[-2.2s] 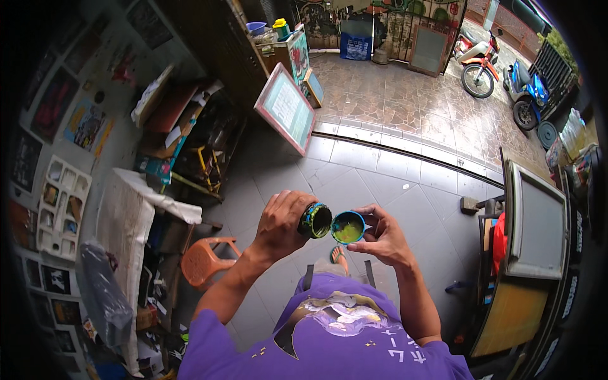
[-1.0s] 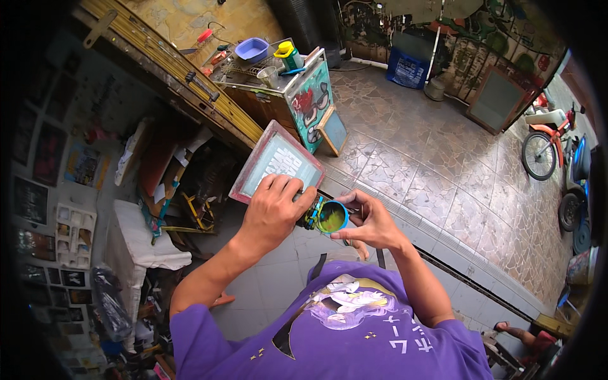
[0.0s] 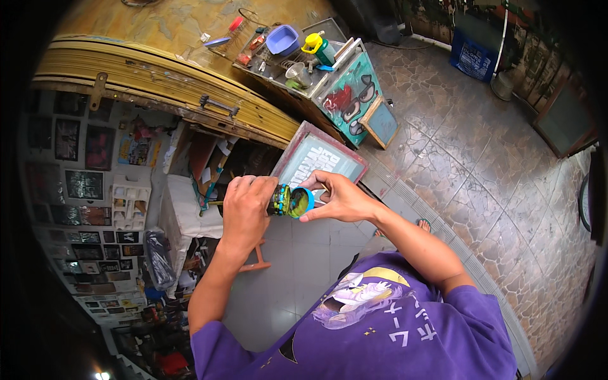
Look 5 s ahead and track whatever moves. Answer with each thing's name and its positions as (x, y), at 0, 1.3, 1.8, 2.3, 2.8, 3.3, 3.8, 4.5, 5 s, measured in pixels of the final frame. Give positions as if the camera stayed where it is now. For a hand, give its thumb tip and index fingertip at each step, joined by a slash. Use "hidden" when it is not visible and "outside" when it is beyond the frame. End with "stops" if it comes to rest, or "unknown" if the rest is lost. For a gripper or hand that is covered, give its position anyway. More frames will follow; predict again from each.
small dark jar of green emulsion: (278, 199) (294, 239) (317, 248) (303, 257) (305, 249) (338, 248) hidden hidden hidden
round blue jar lid: (301, 202) (322, 239) (334, 251) (333, 240) (302, 215) (327, 207) (323, 195) (327, 182) (330, 182)
thin wooden stick: hidden hidden hidden hidden hidden hidden (329, 187) (335, 172) (338, 172)
left hand: (264, 200)/(275, 182) (304, 251)/(287, 229) (315, 262)/(299, 243) (312, 250)/(298, 247) (300, 237)/(290, 244) (335, 233)/(330, 244) (344, 239)/(336, 247) (334, 186)/(306, 186) (336, 185)/(312, 184)
right hand: (305, 221)/(302, 192) (333, 256)/(318, 227) (349, 265)/(332, 239) (343, 252)/(329, 229) (306, 222)/(301, 211) (332, 210)/(326, 204) (328, 198)/(320, 191) (332, 186)/(324, 178) (335, 182)/(327, 176)

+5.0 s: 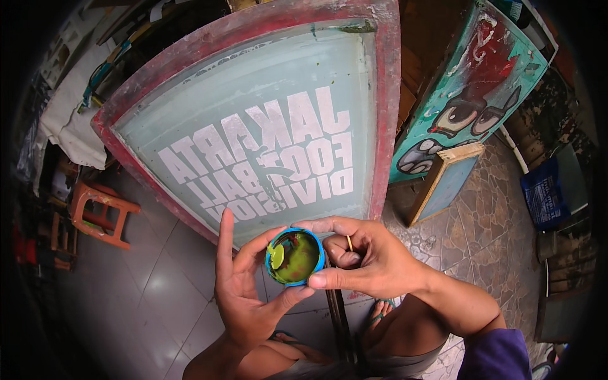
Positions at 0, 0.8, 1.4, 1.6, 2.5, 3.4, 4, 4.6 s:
round blue jar lid: (295, 257) (292, 244) (288, 248) (286, 249) (291, 251) (303, 267) (304, 267) hidden
thin wooden stick: (350, 244) (370, 211) (347, 193) (318, 222) (297, 244) (386, 100) (379, 101) (378, 101)
left hand: (311, 286)/(229, 210) (310, 271)/(260, 221) (308, 272)/(252, 216) (309, 272)/(253, 218) (311, 271)/(258, 218) (321, 290)/(272, 235) (321, 293)/(274, 236) unknown
right hand: (314, 276)/(299, 222) (369, 223)/(341, 166) (336, 203)/(334, 180) (318, 222)/(320, 208) (303, 254)/(301, 242) (394, 101)/(396, 98) (385, 105)/(390, 105) (385, 105)/(389, 105)

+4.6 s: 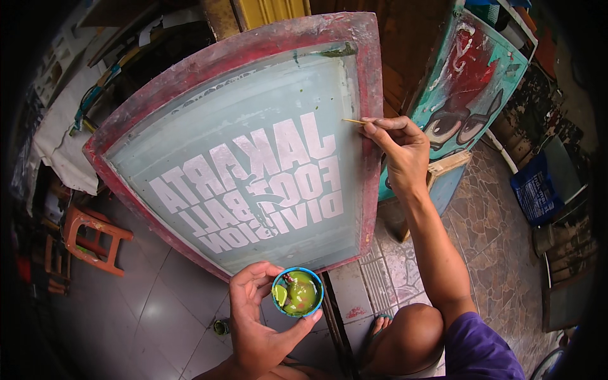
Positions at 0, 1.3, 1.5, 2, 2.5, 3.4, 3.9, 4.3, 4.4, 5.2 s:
round blue jar lid: hidden hidden (297, 292) (298, 292) (296, 288) (292, 281) (293, 285) (297, 285) (299, 286) (302, 291)
thin wooden stick: (363, 122) (362, 121) (365, 118) (361, 118) (362, 118) (311, 271) (293, 281) (304, 266) (317, 240) (360, 115)
right hand: (370, 126)/(374, 125) (369, 126)/(373, 125) (371, 124)/(374, 122) (369, 122)/(373, 121) (369, 122)/(372, 121) (322, 270)/(321, 261) (307, 283)/(303, 278) (322, 262)/(319, 255) (336, 238)/(339, 227) (369, 119)/(373, 115)

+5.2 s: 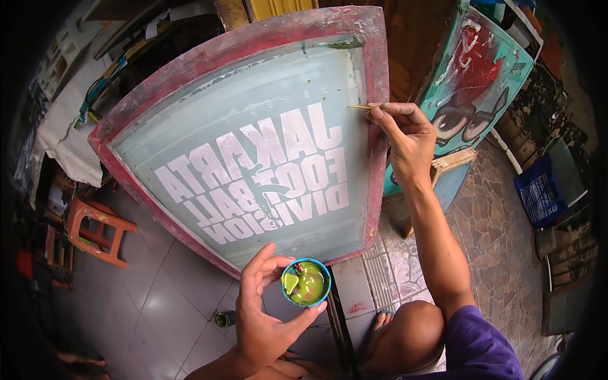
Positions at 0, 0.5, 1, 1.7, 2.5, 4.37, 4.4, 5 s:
thin wooden stick: (367, 107) (368, 108) (370, 104) (371, 120) (305, 269) (364, 111) (364, 110) (319, 258)
right hand: (376, 112)/(379, 108) (375, 111)/(379, 109) (379, 108)/(382, 106) (382, 121)/(385, 119) (319, 270)/(313, 264) (372, 115)/(376, 112) (373, 116)/(376, 112) (332, 265)/(332, 260)

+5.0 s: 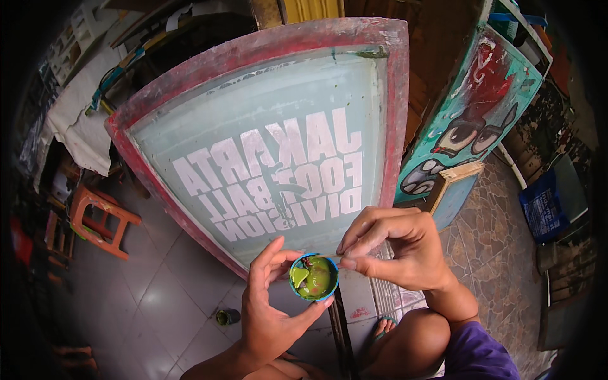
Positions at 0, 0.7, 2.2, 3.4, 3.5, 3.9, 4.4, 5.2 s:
round blue jar lid: (313, 276) (310, 279) hidden (327, 286) (327, 286) (326, 287) (326, 288) hidden
thin wooden stick: (337, 256) (323, 276) (268, 126) stops
right hand: (349, 264)/(350, 259) (338, 278)/(330, 274) (278, 119)/(276, 111) (282, 116)/(277, 111) stops

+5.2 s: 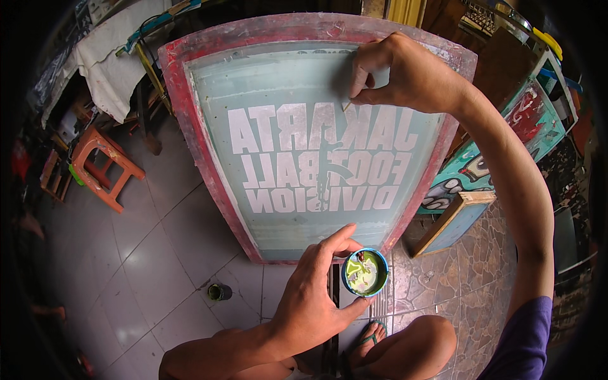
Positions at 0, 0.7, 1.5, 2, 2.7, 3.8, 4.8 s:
round blue jar lid: hidden hidden (364, 273) (365, 272) (364, 273) (358, 254) (352, 256)
thin wooden stick: (348, 104) (347, 104) (347, 104) (348, 104) (347, 104) (390, 237) (362, 247)

